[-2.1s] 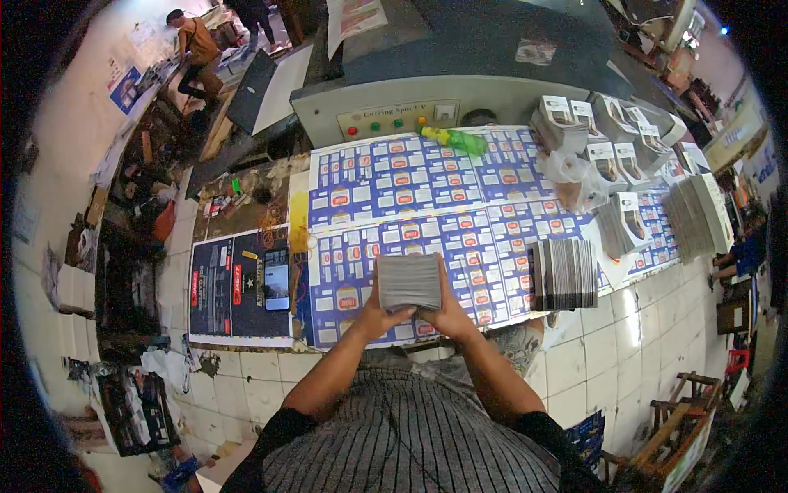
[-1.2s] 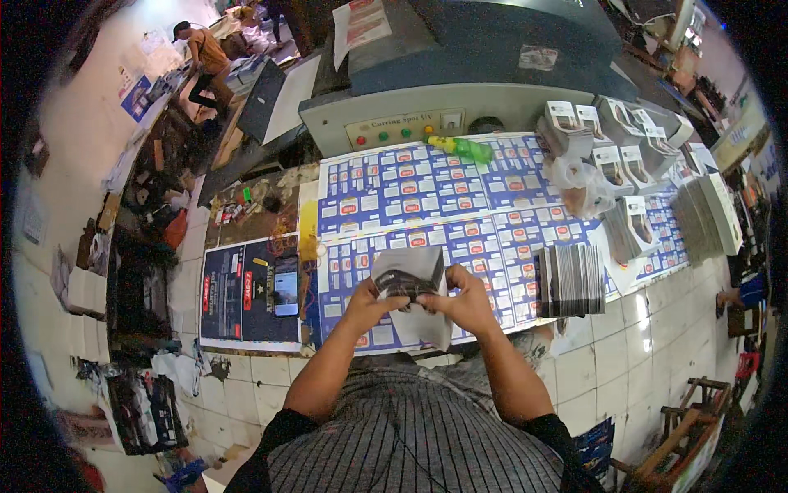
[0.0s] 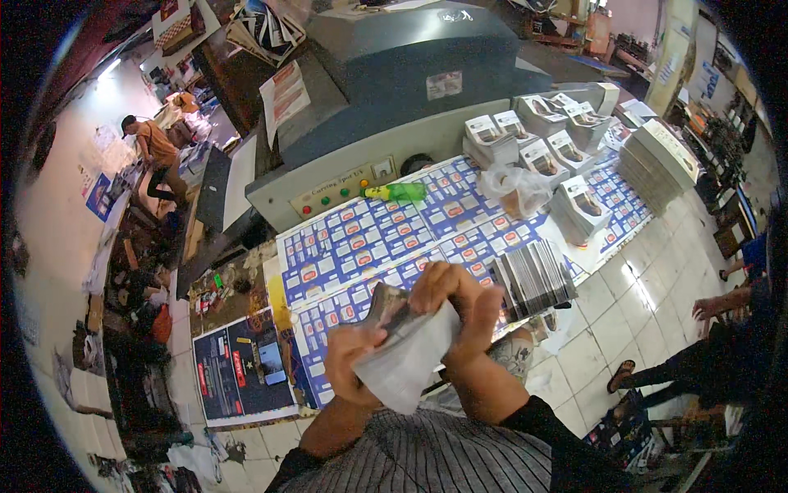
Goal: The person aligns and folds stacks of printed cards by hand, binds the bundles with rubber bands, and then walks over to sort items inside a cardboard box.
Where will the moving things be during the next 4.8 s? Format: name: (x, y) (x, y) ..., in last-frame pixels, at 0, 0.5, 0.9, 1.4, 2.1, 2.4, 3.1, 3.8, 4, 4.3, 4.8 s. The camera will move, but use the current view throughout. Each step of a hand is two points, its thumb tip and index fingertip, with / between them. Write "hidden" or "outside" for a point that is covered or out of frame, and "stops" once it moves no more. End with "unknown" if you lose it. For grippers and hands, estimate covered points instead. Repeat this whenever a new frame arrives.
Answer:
stack of printed cards: (405, 348) (398, 320) (351, 281) (363, 304) (387, 335) (400, 333) (401, 345) (417, 316) (454, 288) (470, 278) (478, 278)
left hand: (402, 352)/(369, 335) (406, 331)/(366, 308) (346, 277)/(320, 262) (327, 297)/(346, 285) (391, 354)/(379, 316) (392, 351)/(385, 321) (406, 363)/(372, 323) (413, 322)/(410, 309) (451, 288)/(448, 283) (470, 274)/(468, 277) (478, 277)/(459, 283)
right hand: (506, 289)/(428, 301) (459, 262)/(417, 280) (401, 265)/(396, 271) (383, 317)/(393, 297) (406, 348)/(393, 297) (417, 351)/(418, 310) (412, 358)/(424, 313) (430, 308)/(430, 299) (488, 271)/(492, 265) (556, 304)/(555, 299) (555, 332)/(556, 327)

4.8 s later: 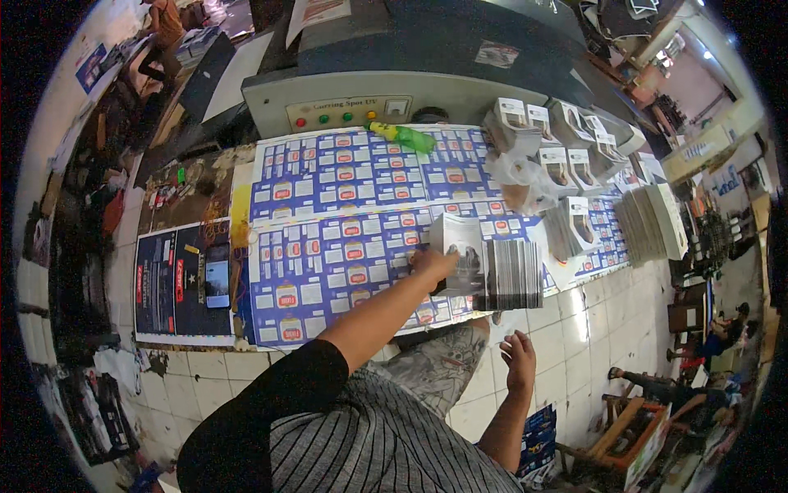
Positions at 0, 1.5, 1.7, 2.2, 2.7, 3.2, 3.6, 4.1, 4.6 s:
left hand: (458, 253)/(434, 251) (493, 310)/(477, 292) (499, 308)/(479, 295) (504, 300)/(473, 291) (496, 342)/(493, 334) outside unknown
right hand: (514, 335)/(514, 329) (525, 269)/(527, 269) (523, 274)/(524, 274) (522, 278)/(522, 275) (543, 269)/(541, 270) (590, 492)/outside (623, 466)/(612, 476) (460, 400)/(452, 379) (410, 379)/(405, 363)

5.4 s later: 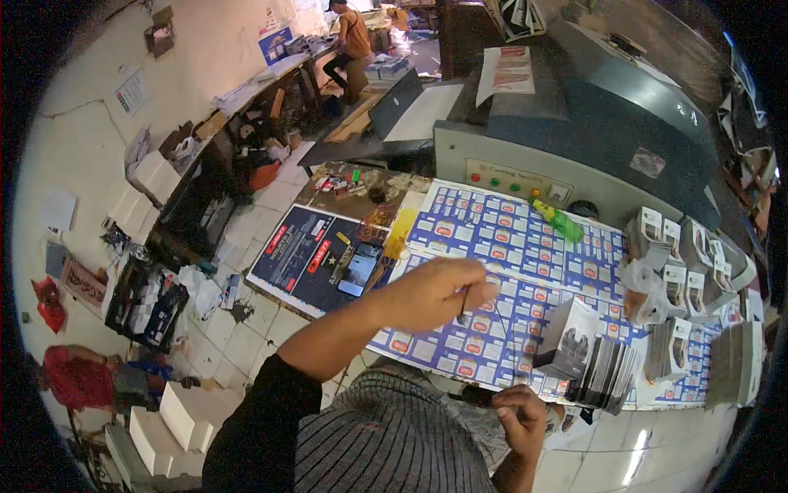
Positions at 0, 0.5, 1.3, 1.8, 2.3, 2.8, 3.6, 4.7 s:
black wired earphones: (464, 308) (435, 157) (459, 331) (442, 335) (424, 325) (445, 329) (439, 321) (434, 341)
left hand: (491, 293)/(472, 295) (458, 107)/(464, 129) (462, 293)/(457, 299) (420, 304)/(420, 286) (382, 320)/(380, 299) (421, 335)/(428, 317) (442, 361)/(451, 340) (332, 370)/(338, 361)
right hand: (496, 407)/(500, 400) (523, 393)/(526, 390) (452, 372)/(463, 346) (465, 356)/(472, 332) (462, 362)/(471, 339) (462, 360)/(472, 338) (478, 343)/(491, 328) (485, 340)/(501, 329)

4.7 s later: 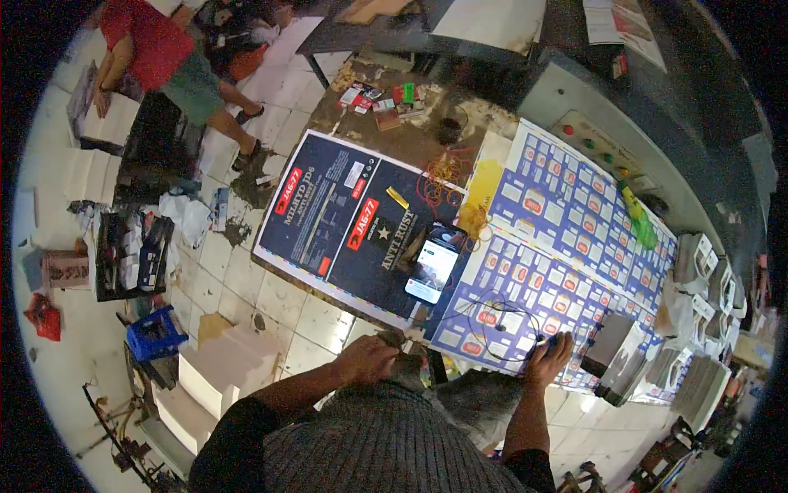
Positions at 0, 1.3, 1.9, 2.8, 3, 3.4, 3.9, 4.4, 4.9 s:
brown cardboard box: (180, 22) (180, 22) (180, 22) (180, 22) (180, 22) (180, 22) (171, 29) (165, 17) (161, 18)
left hand: (387, 361)/(393, 349) (269, 309)/(261, 295) (208, 316)/(198, 310) (208, 185)/(213, 186) (206, 146)/(210, 147) (228, 77)/(228, 83) (221, 30)/(223, 36) (181, 15)/(177, 22) (175, 31)/(164, 38)
right hand: (549, 340)/(565, 331) (574, 328)/(601, 330) (296, 177)/(295, 149) (245, 52)/(257, 38) (273, 54)/(283, 44) (293, 17)/(303, 16) (202, 7)/(198, 6) (167, 1)/outside (168, 0)/(159, 1)

